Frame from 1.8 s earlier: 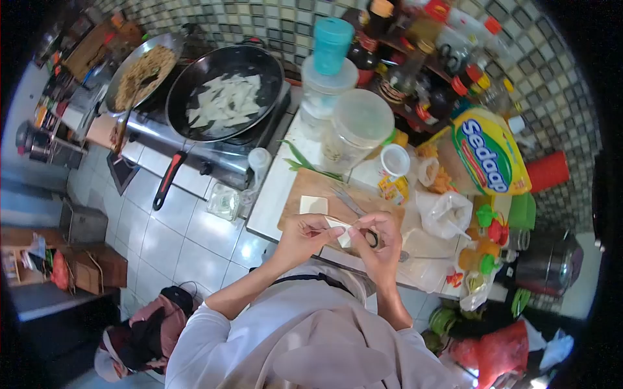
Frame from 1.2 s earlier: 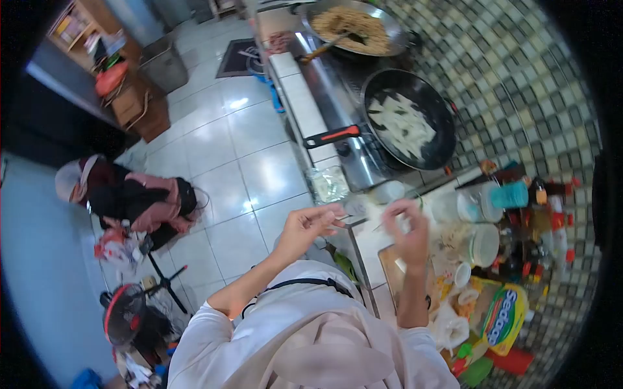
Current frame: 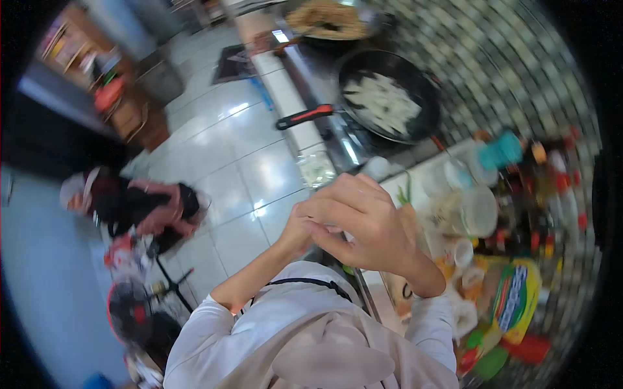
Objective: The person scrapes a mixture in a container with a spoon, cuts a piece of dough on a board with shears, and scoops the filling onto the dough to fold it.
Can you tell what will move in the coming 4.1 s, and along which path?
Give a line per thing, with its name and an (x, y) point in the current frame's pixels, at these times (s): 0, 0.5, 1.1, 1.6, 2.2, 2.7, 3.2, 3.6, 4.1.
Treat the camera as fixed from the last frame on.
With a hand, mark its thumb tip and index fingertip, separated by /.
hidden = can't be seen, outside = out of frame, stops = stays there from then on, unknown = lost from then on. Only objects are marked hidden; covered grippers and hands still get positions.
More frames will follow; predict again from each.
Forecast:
left hand: (336, 213)/(341, 207) (426, 221)/(424, 227) (451, 261)/(443, 264) (446, 291)/(441, 295) (442, 290)/(436, 295) (391, 261)/(405, 249) (395, 255)/(404, 244) (399, 249)/(403, 244) (399, 250)/(404, 245)
right hand: (317, 223)/(310, 213) (453, 314)/(460, 310) (457, 340)/(462, 340) (462, 347)/(458, 341) (457, 363)/(454, 355) (456, 362)/(455, 356) (458, 361)/(456, 355) stops

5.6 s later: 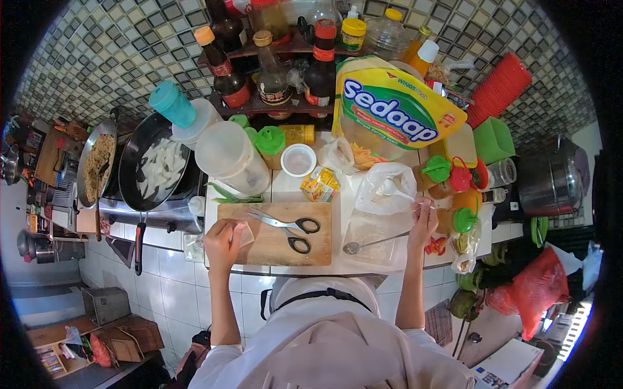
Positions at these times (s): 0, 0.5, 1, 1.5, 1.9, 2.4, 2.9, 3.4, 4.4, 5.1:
white plastic spoon: (401, 194) (403, 194) (415, 212) (377, 237) (369, 238) (397, 202) (409, 200) (390, 235) (374, 237) (379, 235)
right hand: (428, 202)/(417, 201) (436, 203)/(424, 203) (452, 221)/(438, 222) (398, 245)/(393, 244) (379, 257)/(376, 253) (413, 209)/(407, 208) (438, 211)/(427, 212) (420, 242)/(410, 246) (386, 254)/(384, 251) (402, 245)/(395, 248)

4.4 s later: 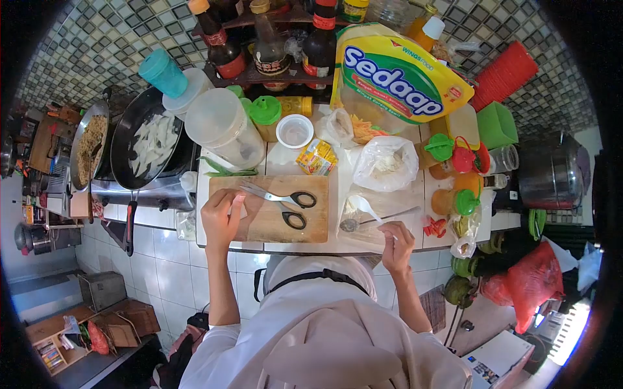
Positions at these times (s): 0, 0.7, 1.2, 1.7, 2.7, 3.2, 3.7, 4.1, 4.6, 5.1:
white plastic spoon: (373, 214) (378, 212) (336, 157) (306, 136) (312, 137) (326, 147) (380, 218) (376, 220) (376, 221) (383, 182)
left hand: (241, 195)/(239, 195) (238, 195)/(238, 195) (217, 196)/(217, 198) (194, 199)/(194, 201) (186, 191)/(187, 192) unknown
right hand: (386, 232)/(384, 229) (403, 223)/(395, 226) (383, 169)/(368, 168) (338, 136)/(326, 141) (351, 142)/(338, 143) (367, 164)/(355, 161) (409, 244)/(400, 238) (405, 240)/(395, 237) (399, 239)/(391, 238) (411, 199)/(398, 194)

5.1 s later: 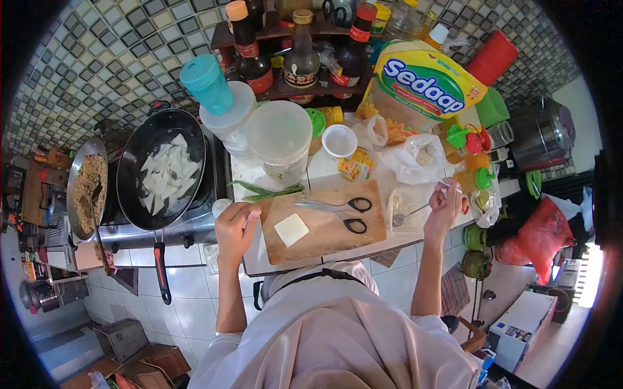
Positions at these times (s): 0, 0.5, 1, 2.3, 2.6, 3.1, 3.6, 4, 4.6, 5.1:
white plastic spoon: (431, 174) (439, 197) (438, 184) (395, 139) (401, 144) (398, 139) (402, 140) (409, 141) (429, 213) (429, 216)
left hand: (257, 210)/(255, 210) (254, 210)/(253, 211) (250, 203)/(250, 203) (248, 203)/(249, 203) (249, 203)/(250, 203) (252, 204)/(252, 202) (253, 204)/(252, 204) (253, 204)/(253, 204) (381, 239)/(388, 223) (422, 234)/(429, 222)
right hand: (457, 184)/(445, 182) (474, 215)/(465, 211) (462, 200)/(451, 197) (420, 144)/(410, 142) (430, 154)/(420, 152) (420, 150)/(411, 146) (425, 149)/(416, 146) (436, 155)/(426, 152) (442, 231)/(437, 226) (434, 240)/(434, 234)

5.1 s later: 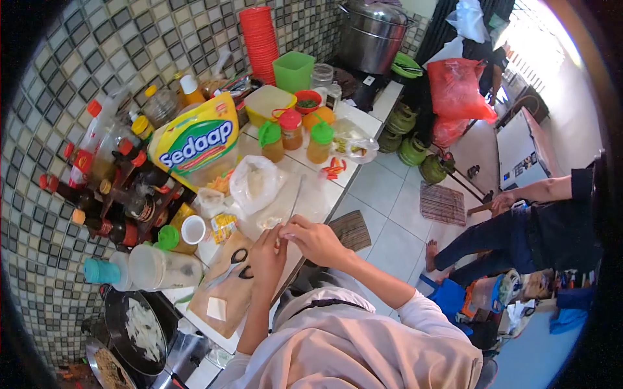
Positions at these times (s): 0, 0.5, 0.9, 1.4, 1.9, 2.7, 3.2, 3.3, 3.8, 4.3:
white plastic spoon: (272, 225) (274, 228) (270, 224) (268, 225) (267, 226) (254, 223) (255, 218) stops
long metal spoon: (294, 202) (294, 202) (294, 202) (293, 211) (294, 216) (303, 208) (298, 221) (298, 220) (295, 226) (295, 225)
left hand: (285, 239)/(281, 226) (274, 231)/(273, 221) (270, 227)/(268, 219) (268, 228)/(266, 218) (267, 228)/(264, 219) (249, 223)/(248, 219) (251, 215)/(250, 215) stops
right hand: (291, 237)/(287, 233) (290, 235)/(284, 218) (297, 194)/(302, 177) (299, 188)/(308, 172) (299, 191)/(304, 188) (324, 189)/(318, 197) (324, 232)/(314, 221) (323, 233)/(313, 222) (320, 231)/(312, 225) (320, 228)/(312, 221)

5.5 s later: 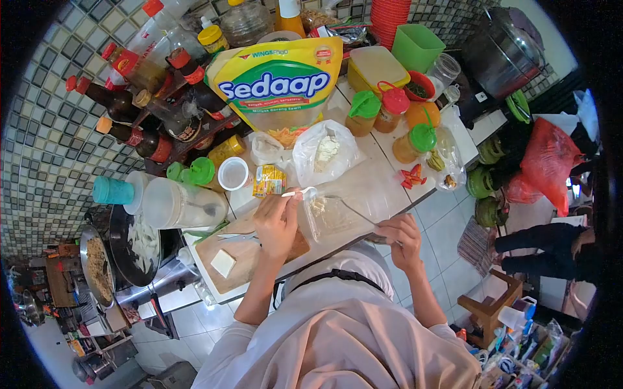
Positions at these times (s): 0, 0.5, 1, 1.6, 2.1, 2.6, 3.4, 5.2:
white plastic spoon: (300, 193) (329, 151) (339, 160) stops
long metal spoon: (356, 212) (362, 209) (371, 215) (377, 210) (379, 199) (349, 209) (326, 214) (323, 219)
left hand: (297, 198)/(295, 195) (335, 170)/(339, 160) (331, 204)/(326, 197) (321, 242)/(331, 251) (328, 239)/(338, 252) (322, 249)/(334, 260) (312, 247)/(322, 260) (308, 244)/(320, 257)
right hand: (384, 240)/(379, 231) (392, 227)/(386, 224) (410, 217)/(398, 222) (415, 208)/(406, 214) (406, 196)/(406, 194) (367, 216)/(370, 210) (358, 221)/(355, 220) (358, 228)/(353, 224)

